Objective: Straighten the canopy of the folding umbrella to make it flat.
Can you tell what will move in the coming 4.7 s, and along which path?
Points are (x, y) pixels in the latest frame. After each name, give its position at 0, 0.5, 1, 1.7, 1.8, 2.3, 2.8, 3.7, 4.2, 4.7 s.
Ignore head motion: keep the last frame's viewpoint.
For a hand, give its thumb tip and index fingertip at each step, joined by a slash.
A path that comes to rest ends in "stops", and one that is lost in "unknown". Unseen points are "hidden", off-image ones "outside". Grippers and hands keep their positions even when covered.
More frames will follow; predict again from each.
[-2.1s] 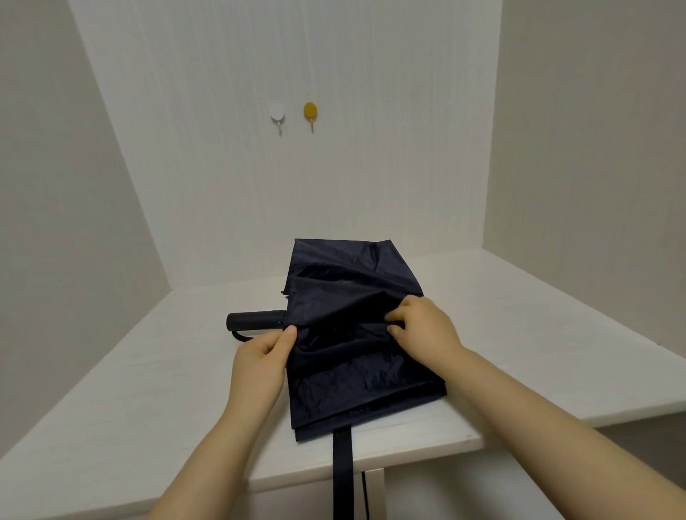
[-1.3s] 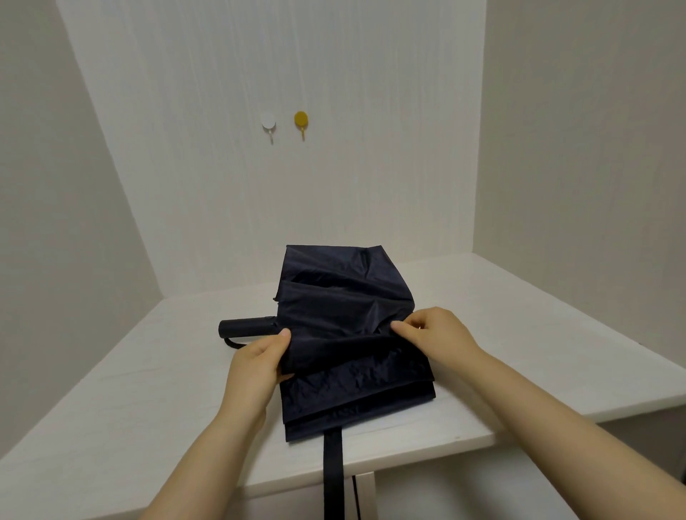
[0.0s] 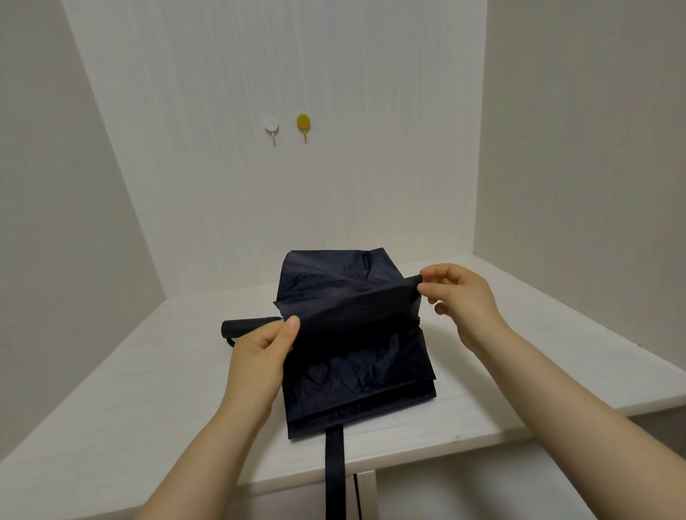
left hand: (297, 316)/(293, 330) (296, 308)/(312, 324) (291, 323)/(289, 337) (291, 327)/(291, 339) (295, 328)/(293, 341) (295, 331)/(303, 359) (296, 361)/(293, 377) (296, 399)/(287, 412) (291, 411)/(332, 398) (291, 409)/(332, 408)
right hand: (420, 289)/(421, 276) (420, 292)/(416, 279) (425, 304)/(428, 298) (420, 295)/(416, 300) (421, 294)/(415, 299) (414, 312)/(425, 327) (416, 346)/(439, 357) (423, 379)/(429, 381) (416, 372)/(384, 362) (422, 349)/(416, 358)

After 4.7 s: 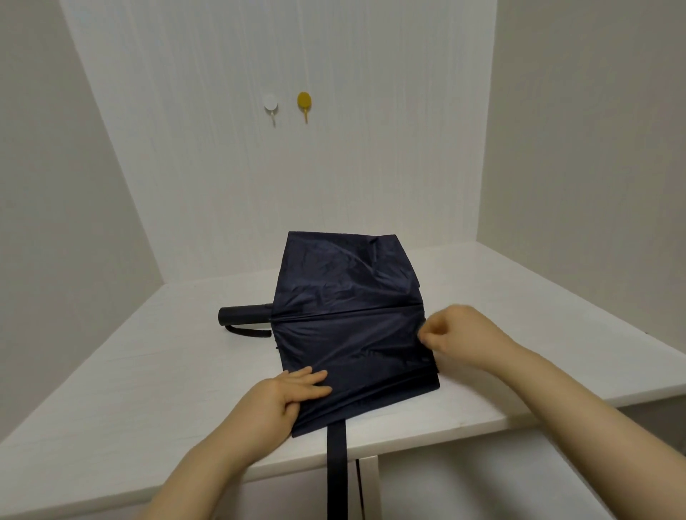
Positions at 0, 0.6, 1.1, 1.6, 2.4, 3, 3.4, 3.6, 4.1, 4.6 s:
left hand: (292, 394)/(335, 394) (292, 393)/(336, 396) (278, 374)/(302, 377) (299, 325)/(305, 313) (295, 320)/(303, 340) (291, 321)/(300, 344) (295, 358)/(298, 382) (297, 347)/(298, 375) (292, 365)/(288, 398) (301, 375)/(292, 361)
right hand: (426, 335)/(419, 345) (408, 301)/(406, 296) (418, 325)/(409, 323) (416, 330)/(400, 311) (417, 299)/(417, 307) (424, 305)/(420, 309) (426, 333)/(434, 342) (414, 323)/(436, 343) (414, 350)/(446, 354) (420, 352)/(430, 352)

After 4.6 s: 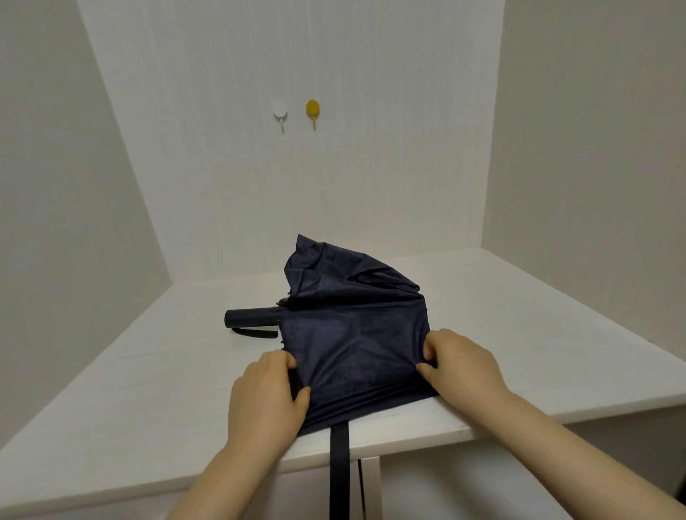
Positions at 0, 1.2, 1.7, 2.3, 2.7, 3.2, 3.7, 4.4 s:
left hand: (305, 376)/(296, 362) (301, 386)/(343, 368) (306, 385)/(342, 374) (314, 312)/(285, 275) (293, 305)/(297, 327) (303, 313)/(317, 329) (305, 319)/(303, 344) (299, 308)/(301, 335)
right hand: (423, 356)/(432, 356) (408, 295)/(395, 290) (384, 322)/(376, 319) (386, 335)/(377, 329) (379, 323)/(372, 315) (384, 305)/(376, 301) (400, 300)/(407, 325) (407, 288)/(410, 297)

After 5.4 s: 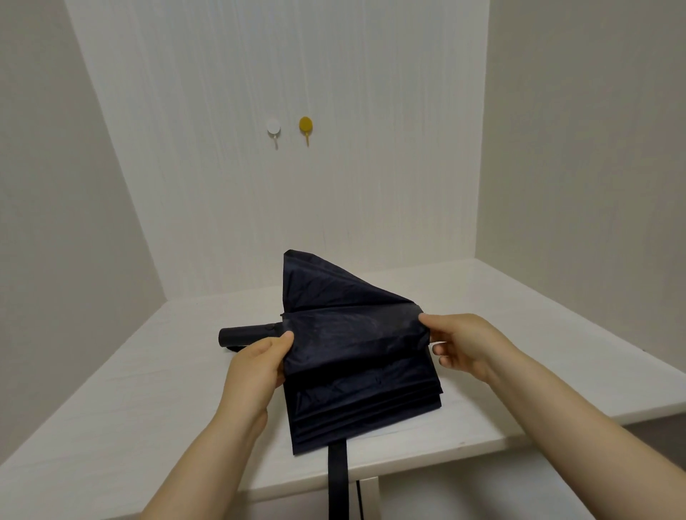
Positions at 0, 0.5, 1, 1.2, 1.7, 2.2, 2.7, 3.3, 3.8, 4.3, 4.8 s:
left hand: (291, 330)/(302, 351) (293, 364)/(301, 375) (297, 367)/(307, 386) (301, 379)/(285, 414) (309, 398)/(291, 407) (307, 396)/(343, 388) (304, 404)/(339, 401) (303, 405)/(339, 398) (306, 407)/(333, 404) (291, 364)/(288, 342) (305, 327)/(310, 319)
right hand: (415, 319)/(418, 329) (421, 334)/(421, 349) (416, 341)/(435, 359) (418, 357)/(439, 368) (420, 366)/(437, 374) (423, 366)/(384, 356) (426, 365)/(409, 365) (380, 313)/(372, 290) (385, 323)/(370, 314) (379, 336)/(368, 333) (380, 334)/(371, 331)

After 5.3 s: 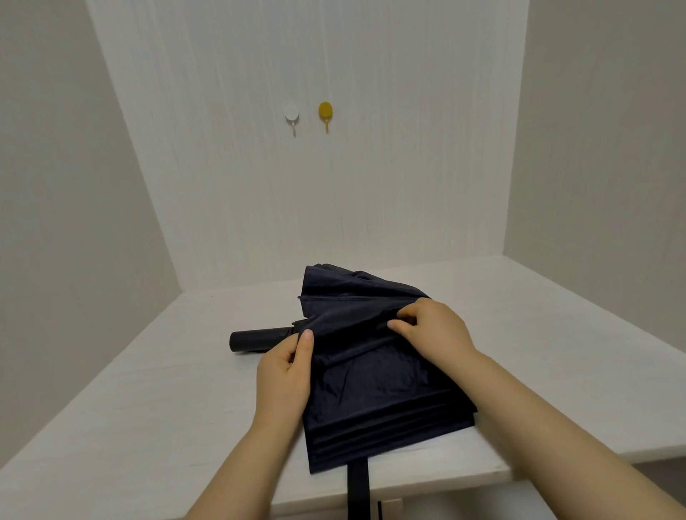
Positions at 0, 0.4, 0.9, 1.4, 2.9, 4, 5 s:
left hand: (308, 329)/(297, 363) (311, 329)/(302, 368) (308, 329)/(312, 363) (305, 326)/(319, 354) (294, 325)/(325, 329) (298, 326)/(328, 330) (308, 340)/(326, 355)
right hand: (389, 317)/(396, 323) (398, 316)/(389, 317) (414, 313)/(415, 319) (402, 331)/(405, 330) (433, 296)/(425, 297) (443, 293)/(442, 286) (442, 313)/(439, 313)

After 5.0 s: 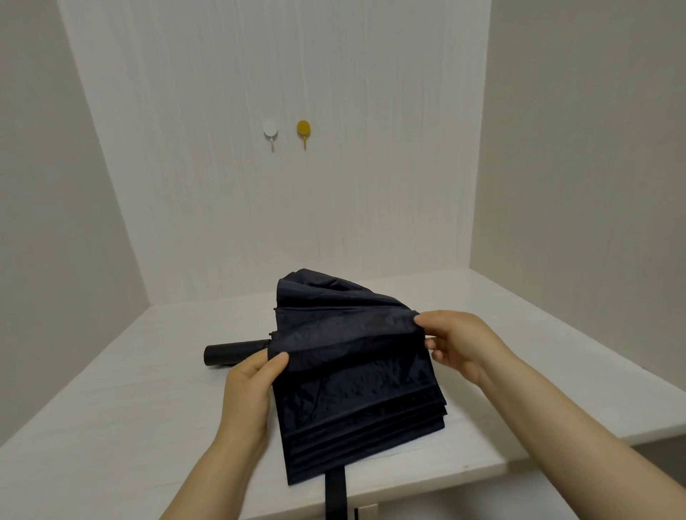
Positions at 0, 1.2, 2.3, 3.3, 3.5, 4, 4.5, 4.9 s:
left hand: (287, 351)/(305, 365) (280, 363)/(294, 378) (286, 398)/(278, 437) (299, 455)/(306, 422) (299, 415)/(337, 396) (296, 419)/(337, 395) (296, 421)/(338, 397) (295, 425)/(326, 418)
right hand: (414, 323)/(412, 323) (416, 338)/(416, 346) (414, 375)/(434, 383) (433, 407)/(410, 393) (428, 414)/(389, 398) (420, 378)/(406, 380) (376, 317)/(368, 291) (384, 350)/(377, 351)

